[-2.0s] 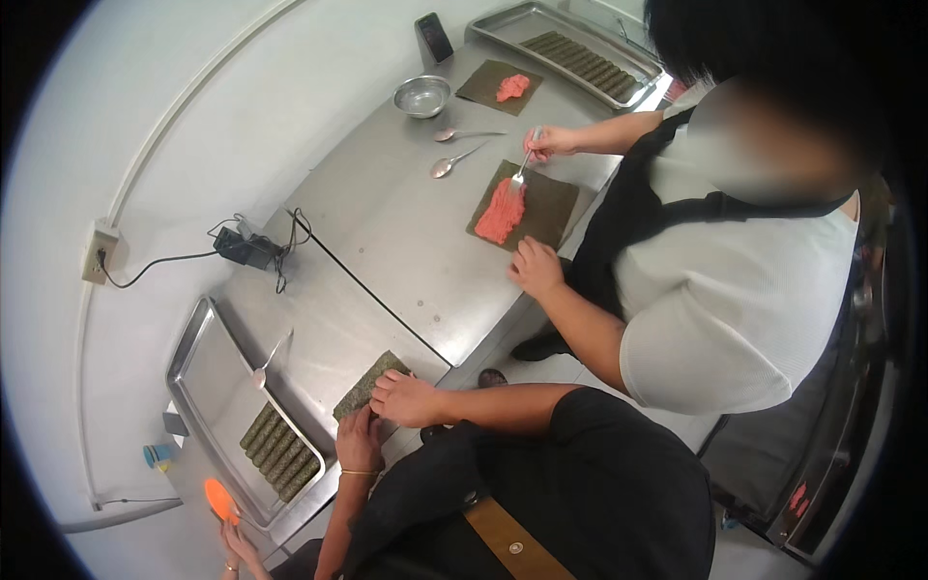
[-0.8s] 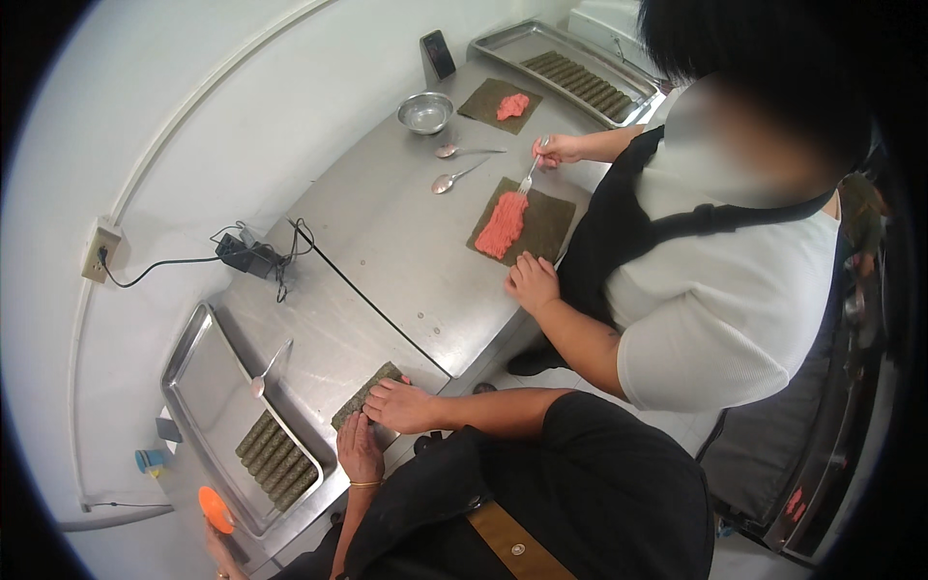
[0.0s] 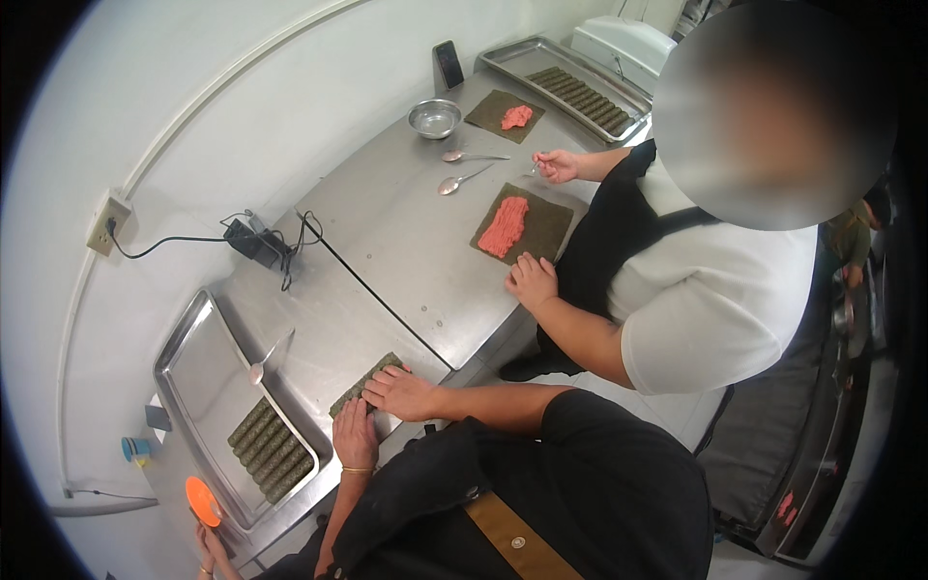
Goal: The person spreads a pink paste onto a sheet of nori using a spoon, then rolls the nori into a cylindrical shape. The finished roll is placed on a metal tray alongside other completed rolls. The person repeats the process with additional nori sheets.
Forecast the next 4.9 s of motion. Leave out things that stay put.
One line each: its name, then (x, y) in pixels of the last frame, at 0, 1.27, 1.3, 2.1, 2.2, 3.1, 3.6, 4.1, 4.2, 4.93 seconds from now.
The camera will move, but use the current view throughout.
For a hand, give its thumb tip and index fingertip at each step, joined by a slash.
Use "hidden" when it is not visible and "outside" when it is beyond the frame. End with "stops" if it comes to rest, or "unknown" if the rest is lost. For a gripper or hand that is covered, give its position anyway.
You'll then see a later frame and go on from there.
left hand: (370, 417)/(360, 400) (381, 423)/(364, 403) (382, 422)/(365, 402) (371, 428)/(348, 402) (371, 430)/(346, 403) (377, 430)/(321, 414) (379, 425)/(324, 406) (375, 425)/(318, 410) (373, 424)/(318, 410) (360, 407)/(346, 395)
right hand: (386, 404)/(371, 393) (404, 393)/(386, 379) (404, 394)/(386, 380) (410, 147)/(429, 126) (412, 142)/(433, 127) (353, 332)/(356, 331) (363, 387)/(361, 366) (361, 399)/(359, 374) (378, 373)/(376, 346) (378, 388)/(362, 377)

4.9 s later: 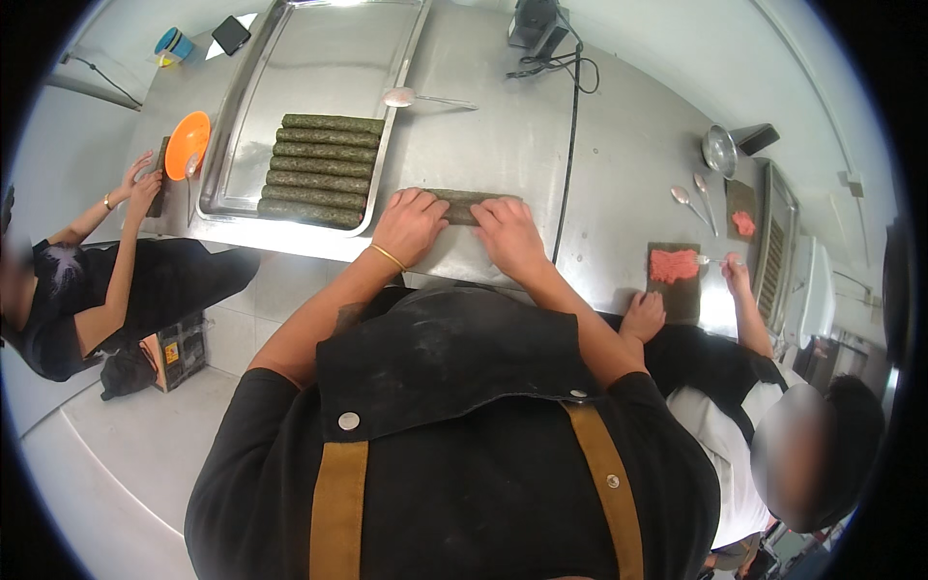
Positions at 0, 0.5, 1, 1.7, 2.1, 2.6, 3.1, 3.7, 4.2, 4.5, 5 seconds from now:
nori roll: (461, 207) (466, 202) (473, 199) (466, 240) (462, 240) (439, 243) (460, 244) (442, 249) (414, 267) (407, 264) (318, 97)
left hand: (442, 225)/(445, 203) (446, 216)/(452, 195) (453, 207)/(458, 188) (440, 248)/(448, 232) (469, 259)/(477, 241) (420, 254)/(422, 236) (458, 258)/(458, 239) (368, 267)/(363, 263) (380, 279)/(379, 269) (390, 288)/(378, 250) (292, 114)/(301, 97)
right hand: (475, 230)/(475, 207) (479, 218)/(478, 195) (486, 213)/(485, 190) (486, 259)/(488, 237) (491, 262)/(492, 239) (459, 257)/(460, 236) (481, 259)/(482, 234) (440, 264)/(435, 244) (436, 272)/(418, 246) (437, 269)/(425, 252) (341, 110)/(343, 96)

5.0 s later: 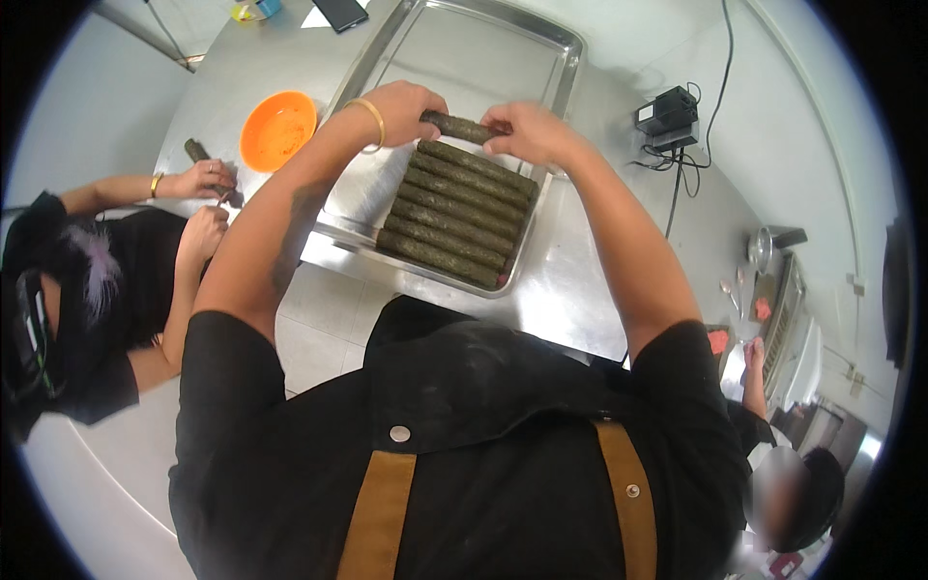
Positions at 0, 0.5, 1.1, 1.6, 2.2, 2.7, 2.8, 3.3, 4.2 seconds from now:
nori roll: (464, 129) (483, 154) (483, 158) (482, 161) (482, 156) (484, 158) (483, 157) (478, 153) (467, 121)
left hand: (433, 139)/(440, 120) (451, 143)/(457, 135) (461, 145)/(466, 141) (459, 141)/(464, 144) (455, 146)/(468, 143) (484, 142)/(484, 134) (499, 151)/(495, 141) (512, 182)/(513, 153) (557, 467)/(550, 456)
right hand: (491, 155)/(488, 136) (501, 165)/(500, 152) (506, 166)/(505, 157) (505, 158)/(499, 157) (502, 168)/(501, 158) (542, 126)/(544, 115) (587, 151)/(592, 141) (551, 353)/(563, 347) (522, 488)/(516, 488)

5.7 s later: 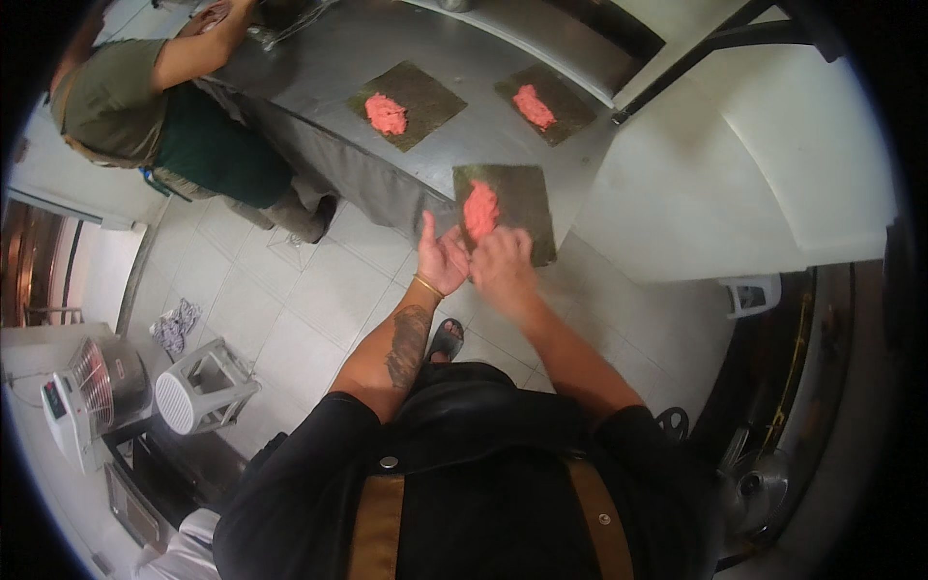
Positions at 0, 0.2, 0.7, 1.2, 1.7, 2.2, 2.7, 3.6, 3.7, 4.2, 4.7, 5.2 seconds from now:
nori sheet with pink paste: (503, 215) (498, 255) (356, 398) outside outside outside stops
nori sheet with pink paste: (547, 104) (547, 104) (547, 104) (547, 104) (547, 104) (547, 104) (547, 104) (547, 104) (554, 96) (551, 90) (571, 117) (526, 207)
left hand: (422, 213)/(476, 218) (420, 227)/(478, 231) (319, 410)/(342, 359) outside outside (397, 481)/(391, 470) (415, 517)/(415, 515) (463, 287)/(458, 280) (489, 266)/(483, 258) (535, 148)/(541, 156) (503, 140)/(543, 127) (464, 258)/(487, 216)
right hand: (476, 265)/(480, 257) (468, 317)/(474, 298) (477, 276)/(465, 253) (388, 426)/(363, 413) (414, 448)/(397, 422) (425, 412)/(412, 399) (463, 393)/(453, 378) (556, 143)/(564, 125) (557, 141)/(562, 125) (564, 130)/(564, 124) (569, 156)/(571, 150) (586, 228)/(580, 215)

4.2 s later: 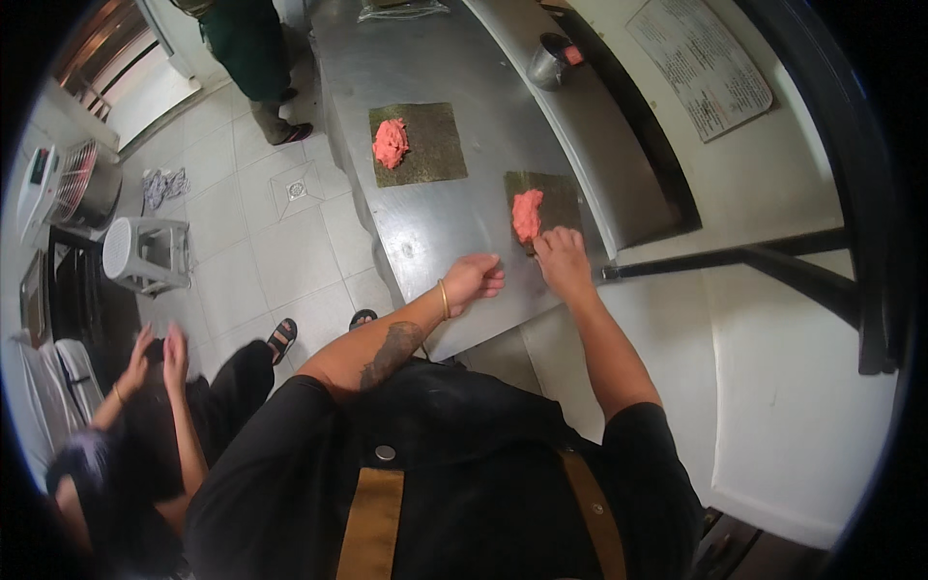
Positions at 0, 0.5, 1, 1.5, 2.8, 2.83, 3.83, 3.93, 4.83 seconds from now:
nori sheet with pink paste: (544, 212) (541, 249) (437, 305) (244, 488) (92, 487) stops
left hand: (493, 255)/(499, 264) (466, 231)/(518, 240) (355, 309)/(408, 287) (229, 519)/(232, 481) (101, 515)/(95, 495) (100, 514)/(94, 493) (157, 554)/(153, 551) (155, 551)/(151, 548) (161, 544)/(158, 542)
right hand: (537, 254)/(541, 248) (514, 282)/(520, 277) (481, 353)/(483, 339) (356, 364)/(359, 352) (206, 418)/(208, 407) (206, 420)/(208, 409) (129, 503)/(128, 497) (127, 503)/(126, 495) (125, 529)/(121, 530)

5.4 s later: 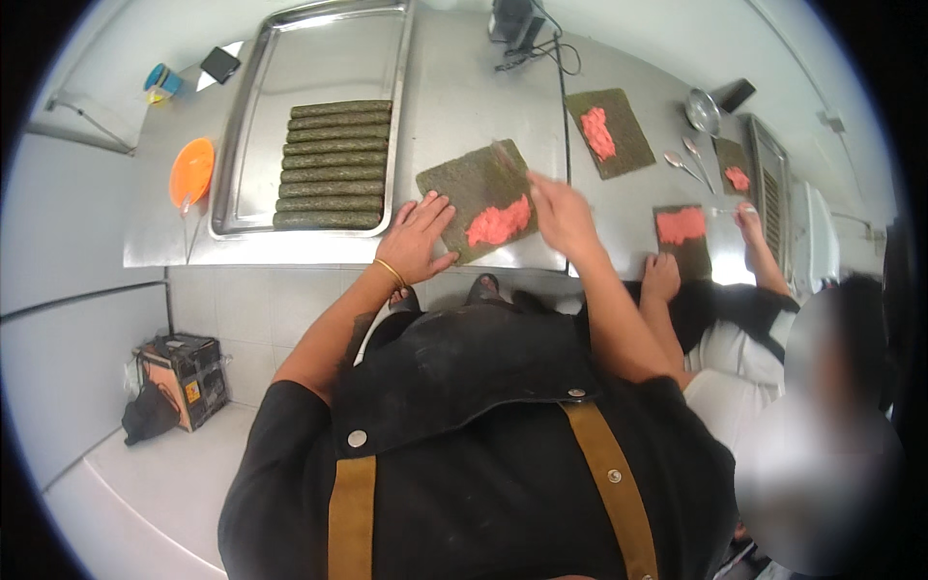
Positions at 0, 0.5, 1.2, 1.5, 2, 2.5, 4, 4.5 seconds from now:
metal spoon: (522, 171) (495, 252) (517, 248) (524, 235) (516, 245) (521, 240) (528, 219) (548, 179)
left hand: (452, 255)/(451, 208) (450, 268)/(453, 213) (457, 239)/(471, 206) (465, 222)/(476, 189) (463, 227)/(473, 191) (462, 227)/(472, 190) (454, 228)/(454, 194) (454, 228)/(454, 195)
right hand: (536, 190)/(530, 172) (524, 271)/(513, 247) (540, 272)/(529, 249) (543, 252)/(530, 235) (539, 255)/(523, 245) (534, 260)/(518, 242) (546, 231)/(529, 219) (561, 196)/(545, 185)

